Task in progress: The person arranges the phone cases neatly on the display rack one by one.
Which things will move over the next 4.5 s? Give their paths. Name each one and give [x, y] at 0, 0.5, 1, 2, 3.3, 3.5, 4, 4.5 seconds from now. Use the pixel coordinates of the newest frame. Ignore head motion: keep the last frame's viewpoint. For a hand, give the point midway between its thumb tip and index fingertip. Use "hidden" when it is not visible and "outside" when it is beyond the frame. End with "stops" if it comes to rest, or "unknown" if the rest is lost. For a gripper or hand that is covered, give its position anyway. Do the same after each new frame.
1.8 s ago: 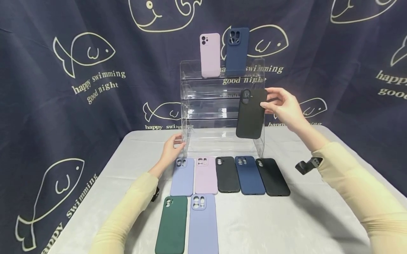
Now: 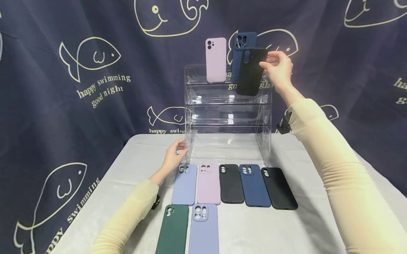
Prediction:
black phone case: [251, 72] [246, 77] [245, 81] stops
right hand: [269, 58] [261, 65] [261, 73] [266, 86] [249, 143] [242, 154] [225, 181] [216, 203]

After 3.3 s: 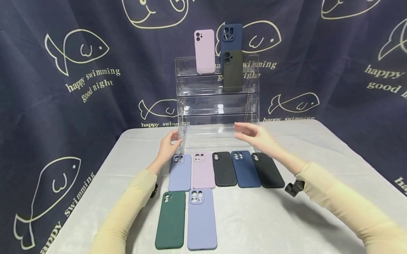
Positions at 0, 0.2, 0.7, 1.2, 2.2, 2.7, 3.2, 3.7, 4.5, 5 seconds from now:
periwinkle phone case with four camera holes: [202, 219] [202, 219] [202, 219] [202, 219] [200, 222] [200, 223] [205, 211] [212, 188] [219, 141] [224, 118]
right hand: [238, 130] [233, 140] [218, 166] [210, 187] [211, 201] [215, 205] [215, 187] [220, 165] [234, 122] [237, 97]

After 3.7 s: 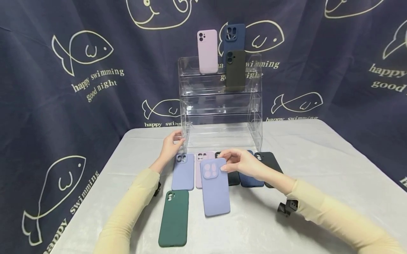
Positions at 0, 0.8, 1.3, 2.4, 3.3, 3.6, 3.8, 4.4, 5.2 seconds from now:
periwinkle phone case with four camera holes: [215, 187] [222, 141] [227, 118] [223, 74] [213, 64] [212, 69] stops
right hand: [223, 164] [237, 121] [240, 97] [236, 52] [226, 45] [225, 50] [225, 54] [227, 60] [241, 68]

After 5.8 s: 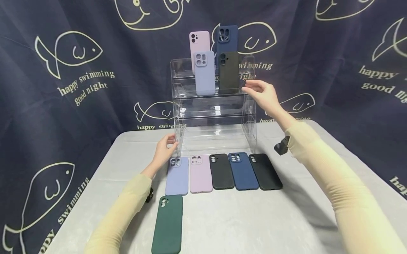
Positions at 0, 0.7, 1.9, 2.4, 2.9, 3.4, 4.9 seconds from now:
left hand: [180, 139] [180, 138] [180, 141] [174, 151] [170, 170] [170, 190] [164, 202]
right hand: [249, 85] [262, 112] [259, 129] stops

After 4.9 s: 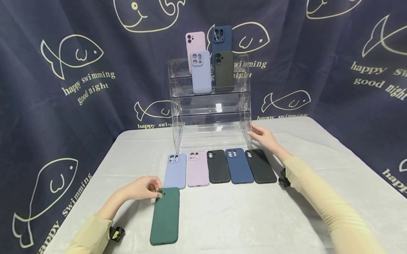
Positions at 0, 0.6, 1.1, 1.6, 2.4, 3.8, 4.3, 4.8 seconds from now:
dark green phone case: [165, 215] [170, 206] [174, 195] [185, 170] [202, 128] [216, 88] [222, 87] [225, 92]
left hand: [163, 195] [173, 182] [178, 168] [181, 147] [195, 108] [210, 70] [218, 70] [220, 75]

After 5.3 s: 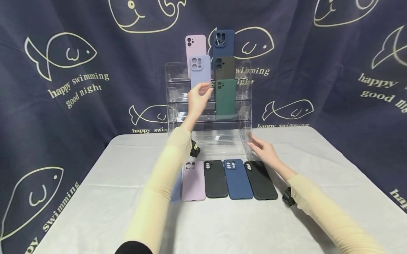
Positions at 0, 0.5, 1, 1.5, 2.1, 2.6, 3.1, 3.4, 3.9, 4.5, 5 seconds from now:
periwinkle phone case: [177, 186] [177, 186] [177, 186] [177, 186] [177, 186] [177, 186] [177, 186] [177, 186] [165, 186] [164, 185] [167, 180]
left hand: [215, 85] [204, 98] [191, 111] [177, 129] [166, 145] [167, 153] [169, 163] [169, 165] [169, 167] [167, 164] [171, 154]

